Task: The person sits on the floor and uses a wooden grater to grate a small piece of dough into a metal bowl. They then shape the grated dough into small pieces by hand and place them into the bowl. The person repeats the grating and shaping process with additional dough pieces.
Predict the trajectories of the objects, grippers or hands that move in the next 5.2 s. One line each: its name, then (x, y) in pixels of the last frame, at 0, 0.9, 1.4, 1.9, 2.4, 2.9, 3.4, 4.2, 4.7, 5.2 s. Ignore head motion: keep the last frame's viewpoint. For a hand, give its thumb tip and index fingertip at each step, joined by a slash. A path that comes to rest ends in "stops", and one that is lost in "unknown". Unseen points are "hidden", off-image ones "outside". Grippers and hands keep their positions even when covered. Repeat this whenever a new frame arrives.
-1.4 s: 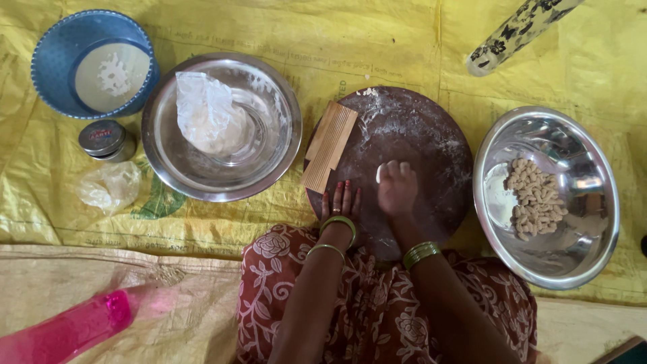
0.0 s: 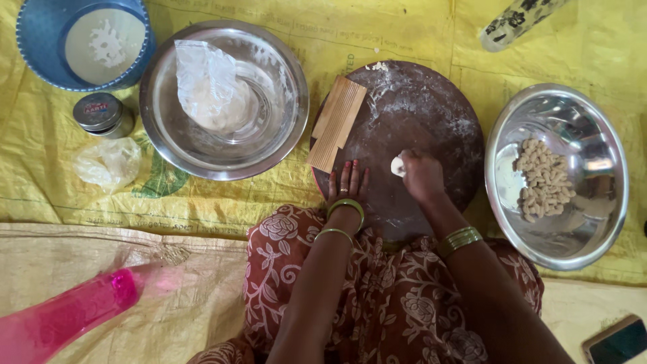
small lump of pale dough: (399, 166) (398, 176) (402, 172) (397, 166) (391, 124) (381, 163) (398, 170) (398, 145) (391, 155) (401, 188)
left hand: (363, 194)/(366, 164) (372, 212)/(366, 169) (374, 214)/(369, 167) (368, 205)/(369, 167) (371, 221)/(366, 169) (374, 219)/(366, 166) (368, 208)/(368, 169) (365, 203)/(371, 169) (367, 198)/(370, 168) (376, 218)/(368, 170)
right hand: (407, 165)/(405, 160) (395, 193)/(398, 187) (389, 178)/(413, 160) (406, 169)/(403, 155) (388, 131)/(398, 137) (391, 171)/(389, 148) (383, 185)/(402, 165) (404, 143)/(405, 136) (378, 164)/(381, 157) (402, 214)/(396, 202)

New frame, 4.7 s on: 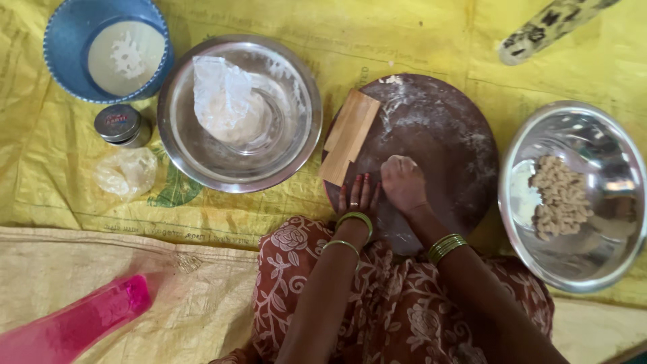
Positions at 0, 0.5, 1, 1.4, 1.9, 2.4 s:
small lump of pale dough: (399, 164) (410, 197) (420, 201) (416, 201) (411, 201) (405, 201)
left hand: (376, 206)/(379, 176) (385, 227)/(377, 179) (389, 228)/(379, 176) (377, 215)/(381, 174) (387, 231)/(378, 183) (386, 230)/(376, 182)
right hand: (387, 173)/(390, 165) (411, 223)/(405, 211) (414, 208)/(440, 195) (398, 193)/(400, 178) (394, 167)/(396, 154) (409, 227)/(395, 206)

